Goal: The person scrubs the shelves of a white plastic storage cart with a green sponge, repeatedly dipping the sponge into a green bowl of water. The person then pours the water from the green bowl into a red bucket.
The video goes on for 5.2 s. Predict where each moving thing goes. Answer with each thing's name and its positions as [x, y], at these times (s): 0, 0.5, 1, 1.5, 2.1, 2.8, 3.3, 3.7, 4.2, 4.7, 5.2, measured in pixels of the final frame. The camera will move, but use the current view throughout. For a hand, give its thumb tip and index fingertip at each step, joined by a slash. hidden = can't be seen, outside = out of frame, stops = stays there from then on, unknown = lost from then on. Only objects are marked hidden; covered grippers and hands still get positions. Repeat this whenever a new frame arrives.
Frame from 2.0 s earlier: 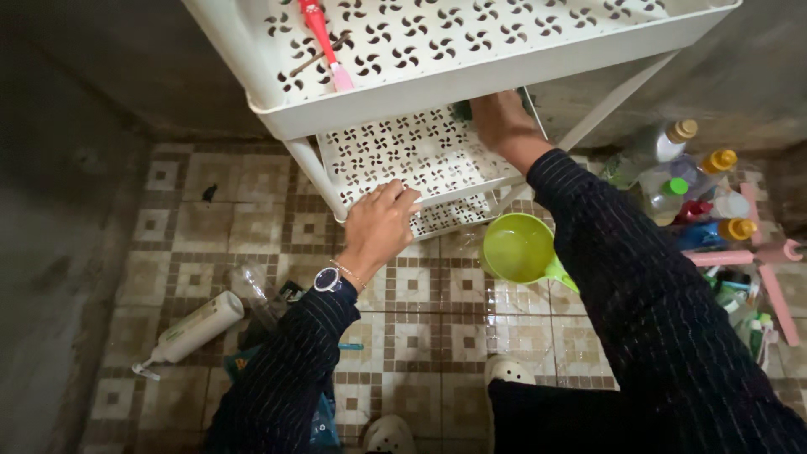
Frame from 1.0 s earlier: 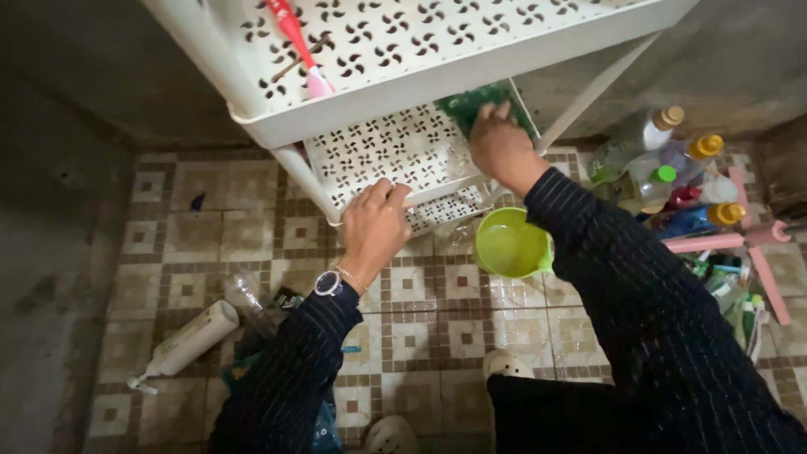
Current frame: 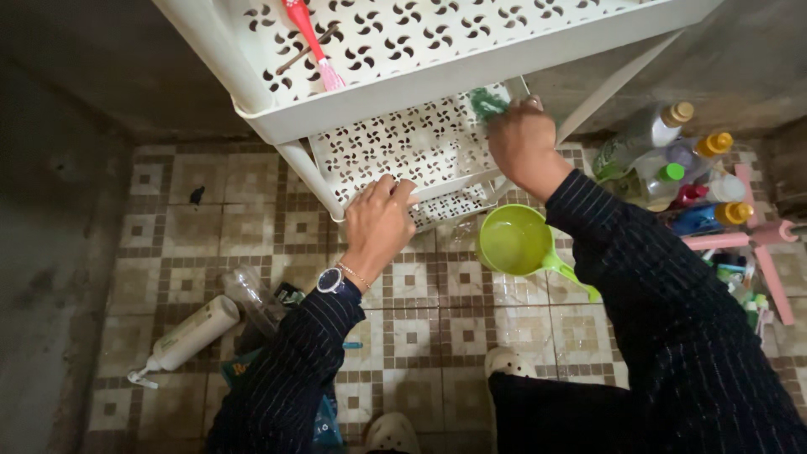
green scrubbing sponge: [489, 105] [477, 140] [477, 100] [539, 88] [480, 102] [508, 101] [527, 101] [479, 99] [476, 132] [500, 114] [477, 112]
left hand: [396, 206]/[407, 192] [398, 205]/[408, 194] [400, 208]/[412, 195] [413, 203]/[416, 196] [405, 207]/[416, 197] stops
right hand: [502, 132]/[505, 132] [482, 138]/[491, 128] [493, 103]/[491, 73] [486, 79]/[486, 52] [494, 83]/[492, 72] [488, 74]/[492, 62] [481, 106]/[480, 95] [493, 81]/[490, 67] [492, 122]/[490, 104] [495, 129]/[500, 113] [499, 107]/[484, 72]

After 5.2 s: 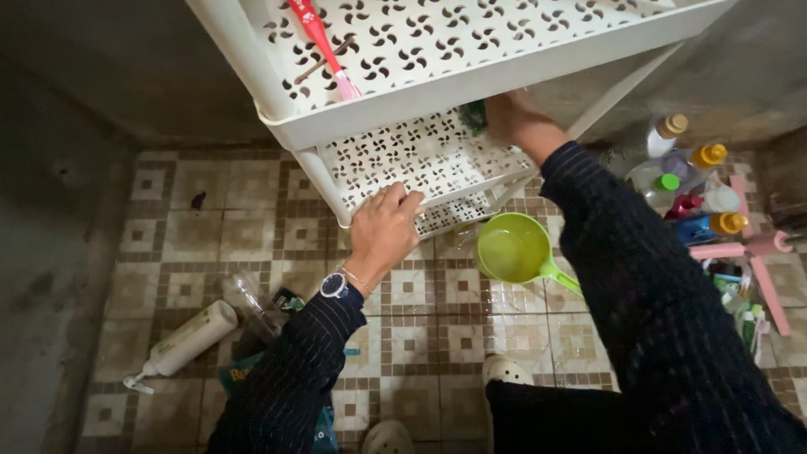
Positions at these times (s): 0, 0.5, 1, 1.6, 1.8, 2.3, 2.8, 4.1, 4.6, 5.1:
green scrubbing sponge: [475, 116] [472, 160] [476, 165] [490, 159] [436, 168] [455, 146] [543, 243] [544, 228] [678, 67] [578, 127]
left hand: [408, 211]/[418, 201] [405, 211]/[413, 197] [400, 215]/[411, 198] [404, 215]/[415, 200] [408, 208]/[414, 201] [404, 213]/[413, 201] [409, 212]/[418, 191] [459, 208]/[466, 177] [466, 198]/[495, 179] [456, 199]/[490, 178]
right hand: [497, 112]/[482, 78] [498, 165]/[477, 143] [496, 158]/[487, 146] [509, 146]/[503, 144] [457, 186]/[438, 175] [467, 152]/[445, 147] [557, 241]/[536, 232] [539, 227]/[543, 204] [633, 65]/[674, 27] [563, 117]/[573, 116]

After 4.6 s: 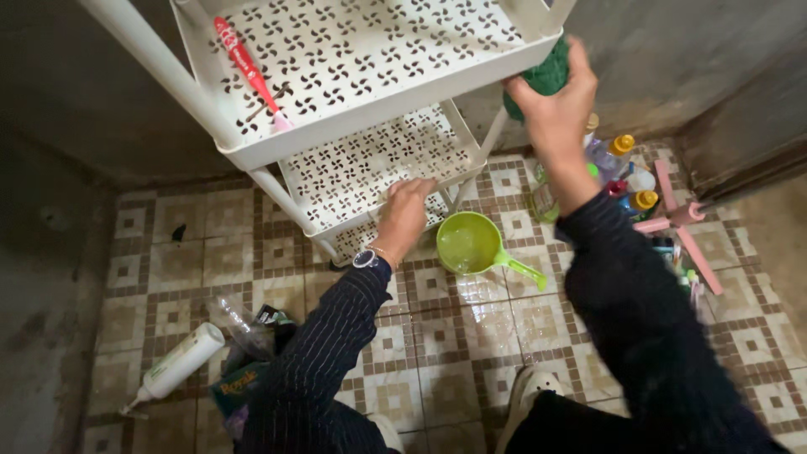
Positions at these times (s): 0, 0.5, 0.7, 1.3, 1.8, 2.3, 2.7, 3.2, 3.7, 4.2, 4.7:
green scrubbing sponge: [541, 76] [491, 130] [483, 146] [517, 73] [473, 143] [517, 78] [476, 145] [515, 75] [478, 139] [495, 104] [479, 148]
right hand: [508, 77]/[532, 46] [477, 123]/[486, 122] [467, 141]/[479, 136] [501, 63]/[514, 49] [458, 143]/[474, 131] [497, 68]/[510, 64] [461, 140]/[474, 131] [497, 63]/[511, 50] [468, 133]/[479, 131] [479, 98]/[491, 83] [467, 142]/[480, 137]

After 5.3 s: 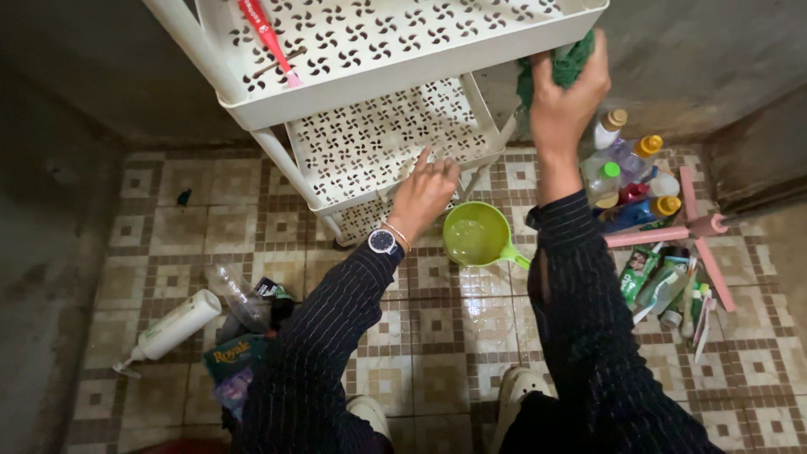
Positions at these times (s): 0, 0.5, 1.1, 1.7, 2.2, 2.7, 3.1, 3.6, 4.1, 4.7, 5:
green scrubbing sponge: [559, 66] [504, 133] [510, 120] [560, 59] [505, 139] [462, 238] [465, 223] [323, 154] [335, 194] [331, 182] [338, 195]
left hand: [439, 174]/[448, 160] [443, 175]/[448, 165] [442, 173]/[449, 158] [443, 183]/[450, 153] [438, 188]/[450, 153] [372, 240]/[390, 212] [310, 223]/[315, 214] [316, 220]/[327, 195] [311, 212]/[305, 178] [327, 216]/[321, 190] [328, 217]/[326, 189]
right hand: [535, 50]/[559, 41] [491, 125]/[504, 121] [505, 107]/[518, 105] [549, 47]/[572, 40] [505, 138]/[517, 132] [460, 245]/[460, 221] [469, 226]/[451, 210] [299, 160]/[315, 146] [324, 203]/[330, 180] [326, 184]/[334, 165] [329, 209]/[334, 184]

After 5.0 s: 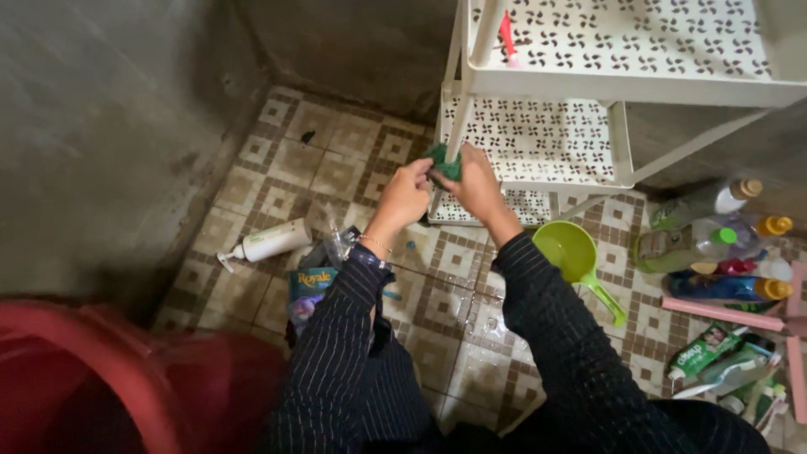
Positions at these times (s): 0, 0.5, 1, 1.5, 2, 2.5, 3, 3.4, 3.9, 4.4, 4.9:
green scrubbing sponge: [444, 163] [448, 128] [449, 165] [471, 120] [461, 138] [456, 160] [474, 118] [443, 170] [448, 109] [444, 169] [438, 107]
left hand: [425, 180]/[432, 156] [427, 176]/[428, 162] [427, 175]/[433, 150] [442, 169]/[446, 138] [427, 173]/[439, 136] [426, 172]/[441, 134] [427, 172]/[444, 141] [424, 174]/[427, 149] [437, 178]/[443, 164] [431, 172]/[431, 161] [415, 155]/[390, 111]
right hand: [432, 172]/[444, 152] [444, 124]/[453, 119] [438, 168]/[456, 156] [464, 111]/[473, 104] [459, 146]/[455, 127] [460, 165]/[451, 150] [458, 121]/[476, 108] [452, 176]/[456, 162] [457, 106]/[468, 104] [447, 173]/[450, 158] [432, 101]/[441, 87]

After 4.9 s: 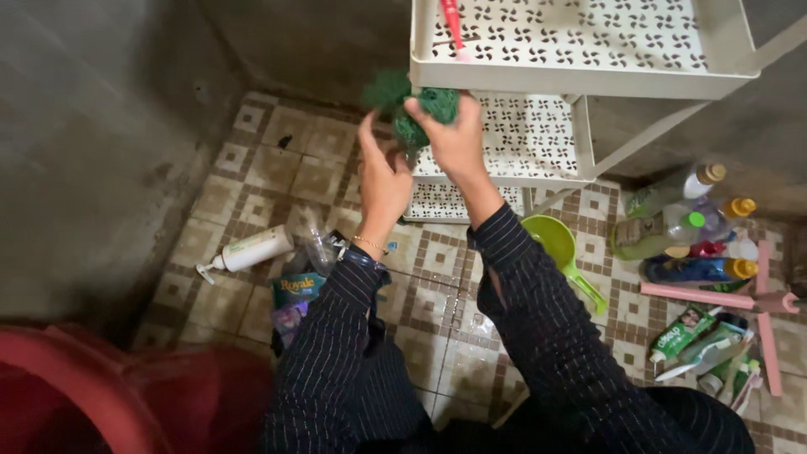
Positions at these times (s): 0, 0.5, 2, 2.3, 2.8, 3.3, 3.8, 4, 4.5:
green scrubbing sponge: [416, 108] [420, 167] [489, 207] [501, 189] [511, 117] [527, 258] [530, 249] [569, 156] [532, 120]
white plastic storage cart: [514, 93] [514, 93] [472, 125] [468, 122] [424, 82] [424, 64] [434, 70] stops
left hand: [397, 157]/[369, 114] [413, 158]/[413, 136] [395, 161]/[393, 148] [406, 184]/[402, 168] [470, 166]/[455, 159] [526, 129]/[508, 128] [511, 165]/[506, 136] [436, 182]/[452, 154] [428, 170]/[448, 154]
right hand: [409, 103]/[419, 89] [426, 177]/[425, 156] [489, 207]/[495, 189] [501, 193]/[516, 169] [511, 115]/[522, 104] [511, 242]/[523, 231] [523, 236]/[527, 230] [576, 156]/[585, 133] [523, 109]/[536, 102]

